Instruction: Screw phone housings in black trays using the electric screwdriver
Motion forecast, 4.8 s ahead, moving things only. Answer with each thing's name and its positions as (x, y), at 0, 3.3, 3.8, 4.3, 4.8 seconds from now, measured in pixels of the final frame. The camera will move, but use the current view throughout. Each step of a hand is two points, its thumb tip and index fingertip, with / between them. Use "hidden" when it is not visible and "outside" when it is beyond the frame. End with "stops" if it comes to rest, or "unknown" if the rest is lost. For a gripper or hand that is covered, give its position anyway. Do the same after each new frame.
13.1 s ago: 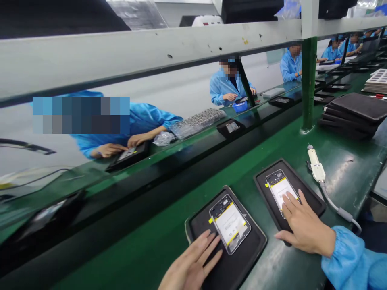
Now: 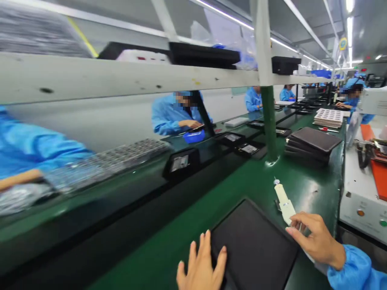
phone with yellow tab: hidden (353, 218) (292, 226) (285, 230) (261, 246)
phone with yellow tab: hidden (250, 233) (254, 232) (240, 233) (223, 262)
left hand: (215, 249)/(205, 234) (269, 221)/(249, 214) (259, 220)/(239, 214) (247, 220)/(238, 208) (210, 233)/(209, 224)
right hand: (289, 228)/(288, 225) (362, 242)/(356, 229) (314, 244)/(299, 233) (308, 247)/(292, 240) (268, 284)/(265, 258)

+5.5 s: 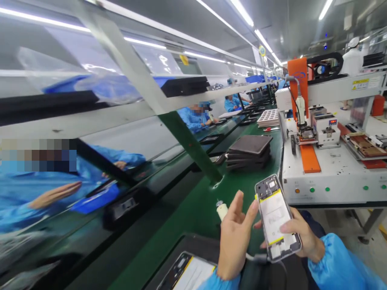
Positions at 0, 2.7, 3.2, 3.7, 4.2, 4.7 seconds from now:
phone with yellow tab: (189, 274) (189, 274) (189, 274) (189, 274) (200, 284) (199, 262)
left hand: (258, 201)/(251, 193) outside/(279, 277) outside outside outside outside

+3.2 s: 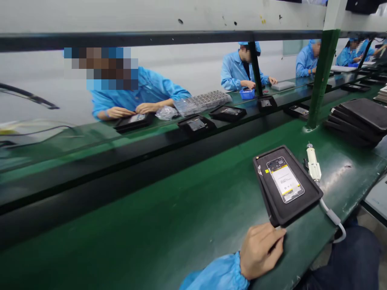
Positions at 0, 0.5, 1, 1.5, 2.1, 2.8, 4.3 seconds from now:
phone with yellow tab: (285, 179) (285, 179) (283, 180) (292, 169) (284, 173) (284, 179) (243, 182)
left hand: (279, 237)/(287, 234) (260, 197)/(263, 193) (263, 203)/(274, 194) (265, 204)/(275, 196) (266, 203)/(275, 194) (264, 197)/(262, 198) (230, 190)/(237, 170)

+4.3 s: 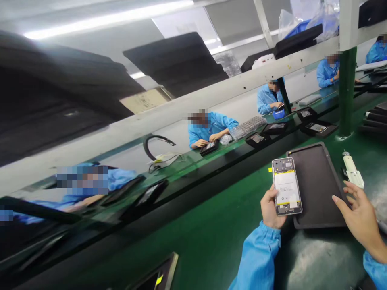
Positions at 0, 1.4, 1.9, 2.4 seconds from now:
left hand: (279, 190)/(282, 176) (261, 229)/(264, 220) unknown
right hand: (335, 195)/(343, 183) (303, 221)/(310, 197) (302, 234)/(303, 206) (322, 236)/(319, 213)

